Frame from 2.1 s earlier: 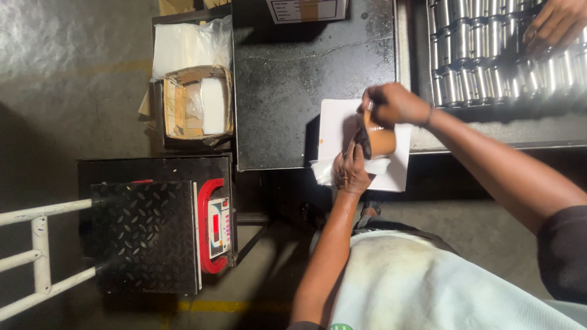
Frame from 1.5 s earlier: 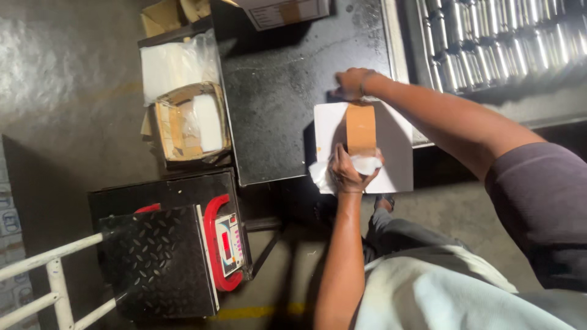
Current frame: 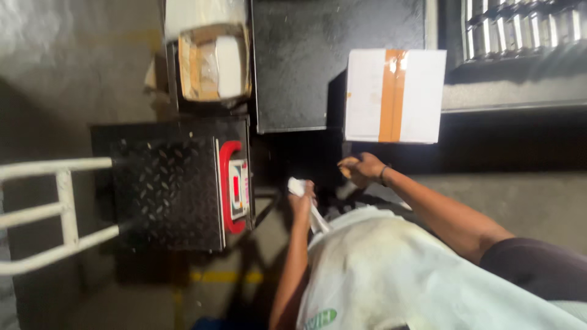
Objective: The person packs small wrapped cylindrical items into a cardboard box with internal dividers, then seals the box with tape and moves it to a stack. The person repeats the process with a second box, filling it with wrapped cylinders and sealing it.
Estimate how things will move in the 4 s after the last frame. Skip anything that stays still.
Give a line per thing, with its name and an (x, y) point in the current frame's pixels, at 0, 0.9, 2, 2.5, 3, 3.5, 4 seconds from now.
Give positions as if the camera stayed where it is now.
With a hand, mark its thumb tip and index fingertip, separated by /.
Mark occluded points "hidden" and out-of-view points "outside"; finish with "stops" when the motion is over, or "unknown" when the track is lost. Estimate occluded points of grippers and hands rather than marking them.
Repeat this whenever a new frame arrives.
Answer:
brown tape roll: (349, 168) (285, 108) stops
white taped carton: (394, 96) (415, 103) (207, 163) (198, 147) (304, 200) (470, 279) outside
bundle of white plastic sleeves: (305, 199) hidden (233, 242) (189, 211) (347, 223) (526, 253) outside
left hand: (311, 179)/(313, 184) (374, 167)/(370, 156) (212, 239)/(214, 238) (177, 203)/(183, 202) (339, 227)/(348, 224) (515, 258)/(501, 251) outside
right hand: (341, 168)/(343, 164) (435, 42)/(416, 57) (208, 104)/(210, 103) (187, 116)/(177, 108) (273, 214)/(277, 217) outside/(460, 327) outside

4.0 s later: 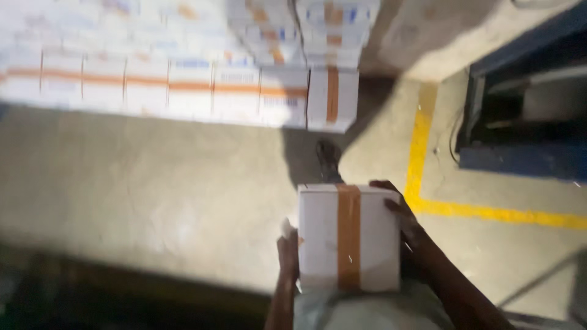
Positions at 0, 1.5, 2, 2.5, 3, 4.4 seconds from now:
bundle of white plastic sleeves: (287, 231) (251, 225) (386, 257) outside outside outside
left hand: (295, 226)/(305, 231) (269, 217)/(259, 222) (397, 280)/(387, 267) outside outside outside
right hand: (385, 200)/(373, 183) (381, 262)/(382, 249) outside outside outside outside

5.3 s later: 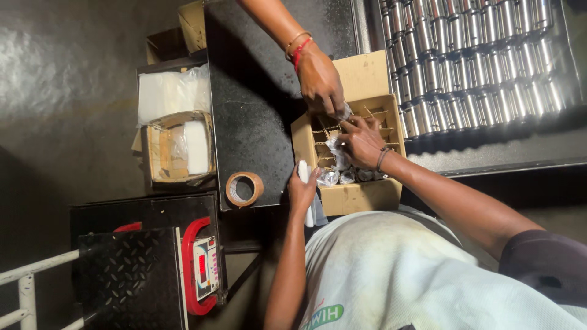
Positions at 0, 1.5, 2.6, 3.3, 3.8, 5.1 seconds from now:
open carton with dividers: (353, 147) (334, 148) (347, 146) (347, 144) (349, 143) (350, 139)
bundle of white plastic sleeves: (305, 183) (291, 189) (309, 179) (298, 179) (307, 187) (354, 154)
left hand: (319, 170)/(300, 160) (303, 173)/(290, 164) (330, 177)/(311, 173) (311, 170)/(304, 171) (316, 165)/(311, 158) (368, 157)/(360, 157)
right hand: (346, 154)/(341, 141) (328, 150)/(329, 141) (380, 184)/(392, 171) (378, 190)/(380, 174) (377, 175)/(386, 159) (378, 166)/(380, 154)

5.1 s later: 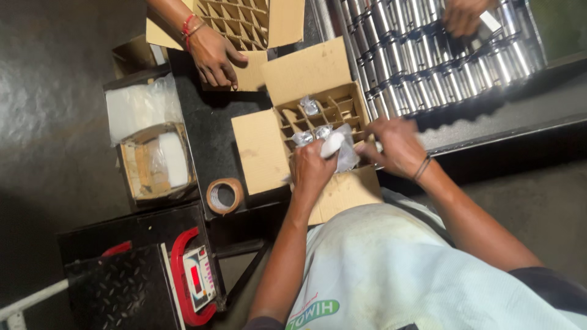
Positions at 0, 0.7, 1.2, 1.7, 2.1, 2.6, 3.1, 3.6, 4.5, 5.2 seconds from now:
bundle of white plastic sleeves: (330, 147) (316, 157) (315, 154) (352, 169) (290, 198) (306, 193) (302, 184) (297, 173) (302, 157) (322, 158)
clear plastic sleeve: (346, 152) (338, 159) (339, 158) (332, 161) (333, 134) (323, 117) hidden hidden hidden hidden
steel cylinder: hidden hidden (373, 125) (360, 160) (348, 146) (323, 121) (320, 121) stops
clear plastic sleeve: hidden hidden hidden hidden hidden hidden hidden (354, 160) (336, 148) (317, 133)
steel cylinder: hidden hidden hidden hidden hidden hidden hidden hidden (379, 72) (337, 141)
left hand: (343, 148)/(336, 148) (328, 159)/(322, 151) (326, 148)/(319, 148) (353, 169)/(352, 163) (287, 171)/(288, 178) (300, 178)/(306, 167) (301, 169)/(305, 160) (303, 154)/(310, 157) (316, 146)/(312, 150) (331, 160)/(328, 148)
right hand: (354, 156)/(356, 144) (357, 151)/(359, 124) (392, 124)/(382, 135) (357, 164)/(351, 151) (354, 158)/(356, 138) (318, 118)/(331, 103) (308, 127)/(315, 101) (347, 144)/(347, 150) (391, 77)/(392, 86) (346, 153)/(351, 139)

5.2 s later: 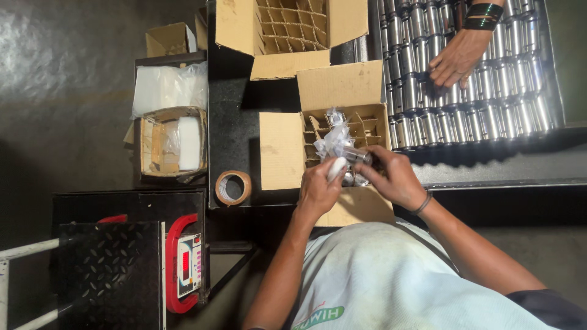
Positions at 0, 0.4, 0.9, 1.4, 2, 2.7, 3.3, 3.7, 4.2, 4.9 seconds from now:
bundle of white plastic sleeves: (336, 170) (338, 168) (350, 185) (306, 211) (299, 210) (317, 188) (311, 186) (332, 168) (325, 168) (327, 187)
clear plastic sleeve: (336, 145) (322, 160) (344, 169) (319, 132) hidden hidden hidden hidden hidden hidden
steel cylinder: (356, 155) (343, 156) (356, 165) (327, 134) hidden hidden hidden (323, 134) stops
clear plastic sleeve: hidden hidden hidden hidden hidden hidden (335, 159) (349, 175) (348, 157) (344, 177)
steel cylinder: hidden hidden hidden hidden hidden hidden hidden hidden (411, 133) (352, 180)
left hand: (344, 173)/(343, 161) (345, 166)/(345, 165) (354, 187)/(356, 187) (307, 182)/(307, 187) (301, 184)/(299, 189) (333, 200)/(320, 191) (313, 162)/(316, 156) (343, 167)/(341, 171) (338, 163)/(332, 166) (333, 163)/(337, 164)
right hand: (361, 169)/(367, 157) (355, 171)/(345, 157) (358, 161)/(349, 149) (332, 143)/(335, 126) (327, 128)/(331, 125) (333, 135)/(324, 122) (339, 145)/(342, 154) (344, 175)/(345, 150) (413, 139)/(416, 149) (356, 168)/(348, 158)

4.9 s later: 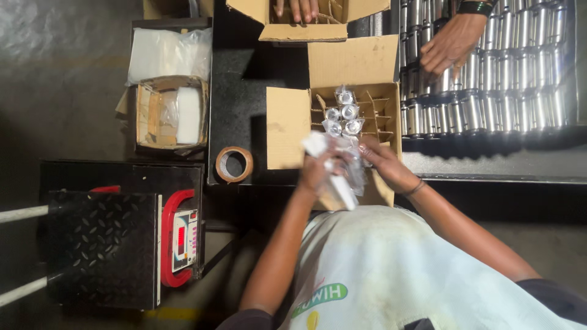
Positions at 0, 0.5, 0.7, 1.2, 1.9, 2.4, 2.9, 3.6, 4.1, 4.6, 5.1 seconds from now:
bundle of white plastic sleeves: (330, 170) (286, 197) (269, 192) (273, 172) (306, 143) (316, 146) (330, 158) (310, 188) (295, 183) (299, 180) (316, 166)
steel cylinder: (355, 165) (336, 156) (329, 153) (311, 145) hidden hidden hidden (322, 128) (322, 128) (322, 128) hidden
clear plastic sleeve: hidden hidden hidden hidden (330, 145) (345, 143) (329, 135) (396, 135) (358, 157) (350, 158) hidden
steel cylinder: hidden hidden hidden hidden hidden (436, 113) (349, 148) (419, 141) (363, 156) (353, 158) hidden
left hand: (339, 146)/(343, 147) (286, 171)/(286, 171) (270, 166)/(269, 168) (276, 153)/(283, 148) (318, 149)/(308, 146) (333, 142)/(324, 145) (341, 154)/(341, 156) (328, 178)/(323, 186) (311, 167)/(310, 170) (299, 160)/(308, 158) (314, 144)/(320, 138)
right hand: (362, 153)/(354, 142) (305, 145)/(306, 138) (301, 167)/(301, 150) (300, 151)/(303, 144) (380, 147)/(396, 114) (433, 128)/(442, 130) (350, 162)/(352, 148) (412, 155)/(410, 137) (365, 164)/(367, 158) (351, 165)/(360, 153) (353, 134)/(351, 142)

